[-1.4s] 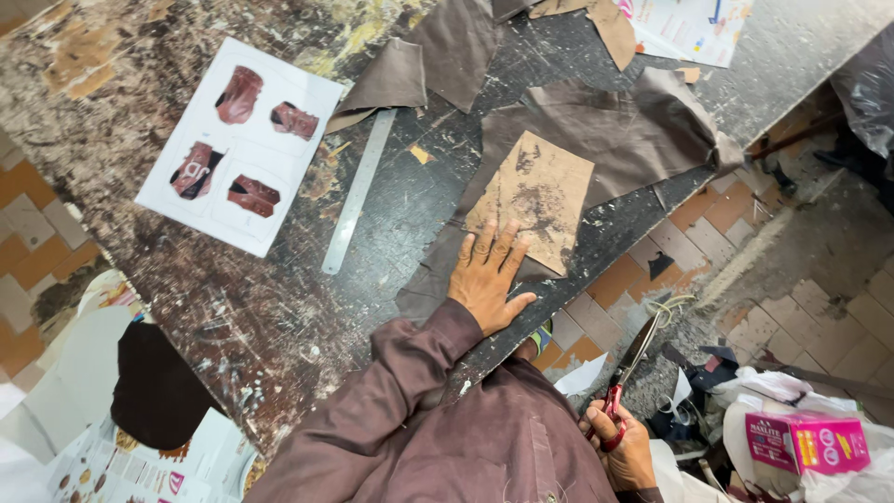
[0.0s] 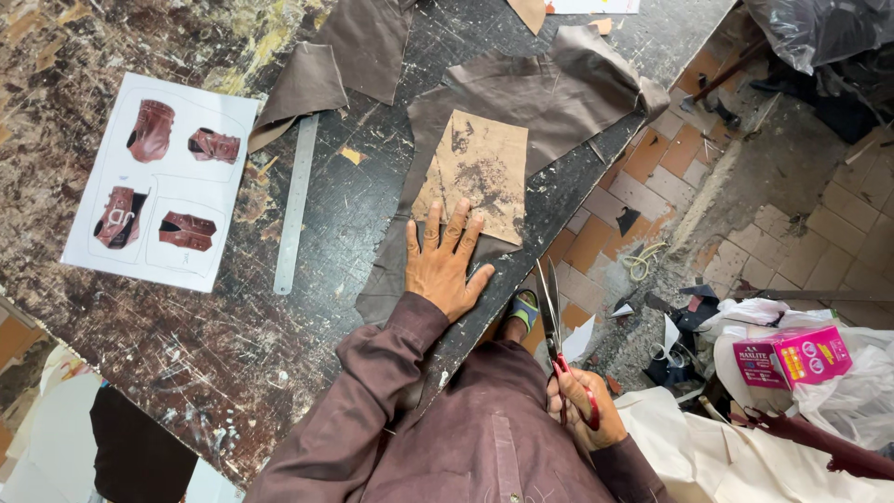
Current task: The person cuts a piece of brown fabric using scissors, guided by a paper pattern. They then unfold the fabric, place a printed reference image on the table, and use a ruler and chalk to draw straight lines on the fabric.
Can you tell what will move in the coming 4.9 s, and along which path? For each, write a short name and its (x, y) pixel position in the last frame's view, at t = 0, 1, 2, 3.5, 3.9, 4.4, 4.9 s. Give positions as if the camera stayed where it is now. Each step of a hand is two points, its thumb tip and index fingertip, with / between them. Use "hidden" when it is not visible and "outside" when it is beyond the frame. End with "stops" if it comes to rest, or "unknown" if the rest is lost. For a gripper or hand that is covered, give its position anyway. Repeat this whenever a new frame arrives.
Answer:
red-handled scissors: (555, 347) (527, 268) (525, 232) (578, 187) (583, 151) (578, 148) (563, 146)
left hand: (492, 267)/(477, 211) (495, 201)/(491, 155) (494, 201)/(490, 157) (493, 208)/(489, 160) stops
right hand: (565, 371)/(552, 390) (515, 284)/(513, 307) (509, 244)/(510, 273) (595, 203)/(608, 233) (607, 170)/(620, 177) (602, 171)/(627, 167) (584, 169)/(615, 166)

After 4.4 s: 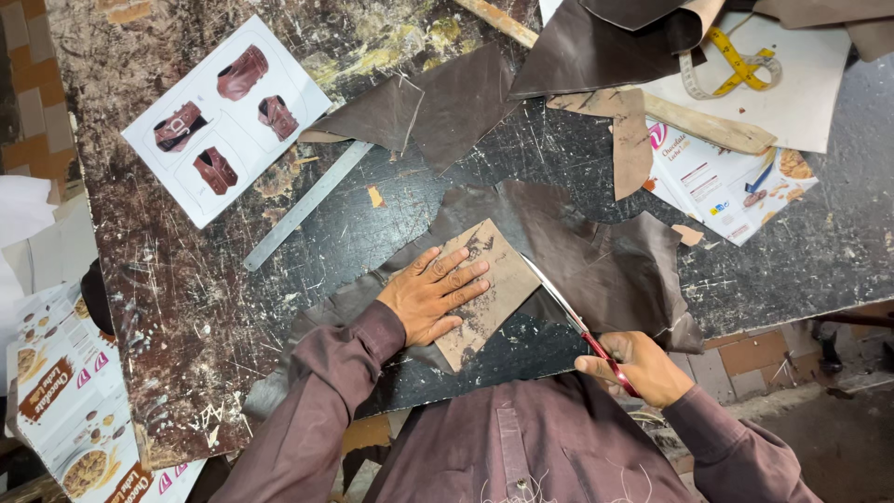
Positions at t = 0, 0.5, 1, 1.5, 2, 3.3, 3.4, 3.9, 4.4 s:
red-handled scissors: (580, 326) (566, 314) (552, 298) (539, 284) (573, 268) (557, 189) stops
left hand: (459, 322)/(488, 279) (459, 323)/(488, 281) (460, 323)/(487, 281) (460, 323)/(486, 281) (470, 321)/(490, 273) (518, 308)/(499, 269) stops
right hand: (579, 365)/(609, 378) (565, 351)/(598, 368) (546, 333)/(583, 350) (527, 317)/(560, 337) (582, 282)/(606, 308) (590, 195)/(613, 175) (588, 198)/(607, 175) stops

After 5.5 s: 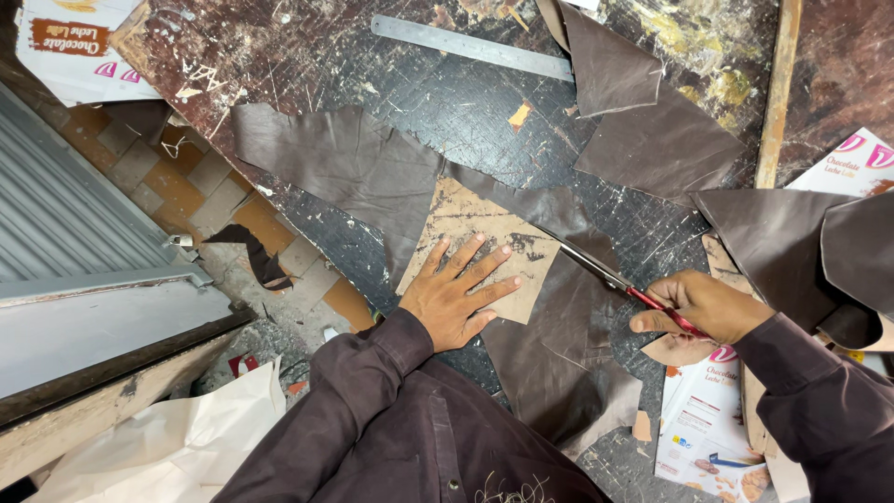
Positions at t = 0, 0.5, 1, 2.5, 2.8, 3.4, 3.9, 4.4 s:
red-handled scissors: (623, 285) (600, 268) (574, 252) (529, 226) (596, 288) (413, 425) (369, 366) (369, 358)
left hand: (493, 314)/(520, 279) (493, 315)/(520, 277) (492, 313)/(520, 278) (492, 315)/(519, 277) (493, 316)/(520, 278) (460, 237)/(491, 248) (460, 235)/(493, 254) (454, 248)/(493, 254)
right hand: (634, 325)/(671, 330) (603, 309)/(645, 309) (575, 290)/(606, 292) (527, 262)/(560, 258) (586, 332)/(630, 327) (397, 458)/(391, 448) (345, 399)/(338, 408) (342, 376)/(341, 392)

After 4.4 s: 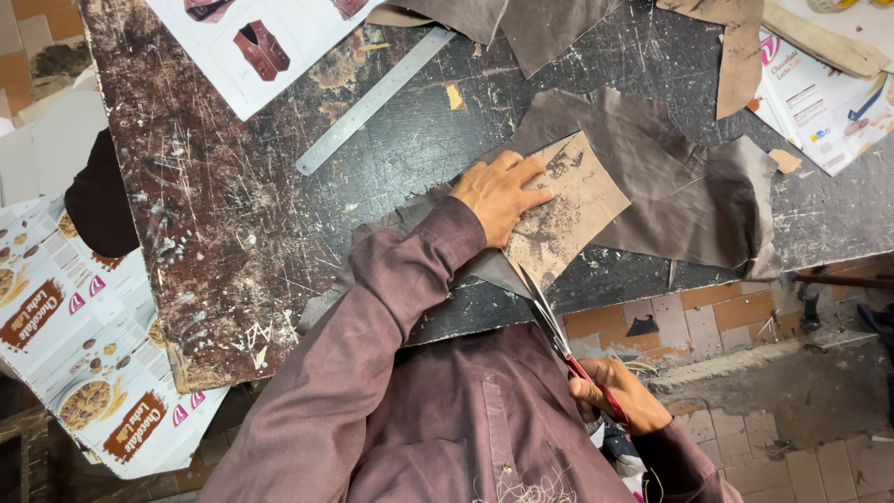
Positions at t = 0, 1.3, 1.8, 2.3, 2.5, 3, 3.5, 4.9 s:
red-handled scissors: (566, 355) (542, 310) (534, 290) (522, 274) (522, 275) (627, 325) (855, 169) (870, 158)
irregular brown leather piece: (643, 170) (643, 170) (643, 170) (643, 170) (643, 170) (643, 170) (620, 183) (651, 198)
left hand: (520, 225)/(549, 195) (505, 210)/(552, 195) (506, 199)/(551, 196) (508, 201)/(550, 200) (509, 201)/(550, 201) (494, 196)/(531, 174) (395, 186)/(379, 185) outside
right hand: (571, 385)/(579, 396) (541, 342)/(562, 351) (536, 327)/(553, 335) (516, 306)/(547, 313) (515, 312)/(553, 313) (630, 372)/(640, 369) (844, 218)/(864, 201) outside

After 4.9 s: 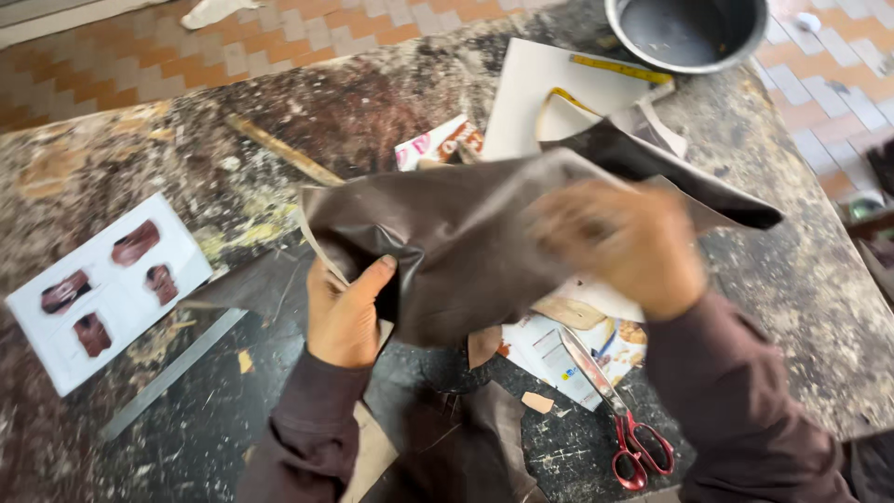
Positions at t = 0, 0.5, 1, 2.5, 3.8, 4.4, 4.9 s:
large brown leather panel: (454, 245) (262, 374) (213, 410) outside stops
large leather panel with tan back: (677, 175) hidden hidden (48, 498) (85, 443) (84, 429) (89, 426)
small piece of chalk: (536, 402) (536, 402) (536, 402) (536, 402) (409, 386) (289, 385) (285, 364)
left hand: (391, 261)/(381, 233) (29, 478)/(9, 446) outside outside (256, 362)/(265, 360) (245, 366)/(246, 367) (247, 373)/(256, 367)

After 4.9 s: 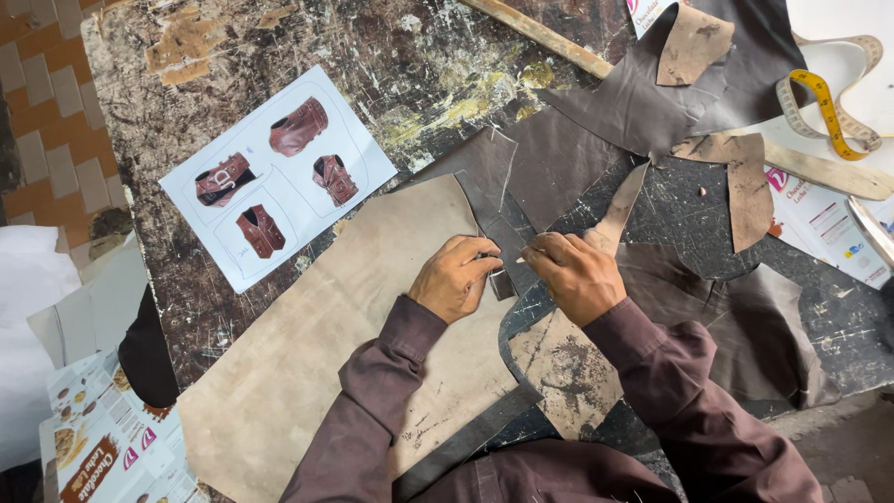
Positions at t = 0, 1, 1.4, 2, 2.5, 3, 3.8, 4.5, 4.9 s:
small stained tan pattern piece: (566, 370) (583, 338) (574, 320) (586, 360) (609, 389) (599, 367) (596, 363) (435, 349) (414, 344)
small brown leather cutout: hidden (589, 373) (573, 332) (587, 342) (599, 350) (572, 320) (484, 302) (399, 284) (386, 293)
large brown leather panel: (461, 444) (461, 444) (461, 444) (461, 444) (461, 444) (461, 444) (461, 444) (461, 444) (464, 402)
large leather panel with tan back: (342, 333) (356, 344) (356, 344) (356, 344) (356, 344) (356, 344) (356, 344) (356, 344) (378, 344)
small piece of chalk: (525, 258) (698, 417) (669, 407) (693, 379) (682, 382) (648, 308) (668, 266) (678, 262) (678, 262)
left hand: (480, 271)/(497, 263) (569, 399)/(565, 389) (542, 347)/(536, 345) (551, 368)/(538, 346) (565, 402)/(569, 399) (560, 373)/(563, 365) (556, 346)/(537, 313) (313, 427)/(282, 416) (312, 487)/outside
right hand: (548, 262)/(529, 248) (691, 427)/(693, 399) (665, 413)/(668, 403) (690, 387)/(680, 366) (681, 390)/(672, 372) (648, 321)/(648, 300) (669, 272)/(679, 249) (467, 324)/(460, 273) (499, 260)/(532, 227)

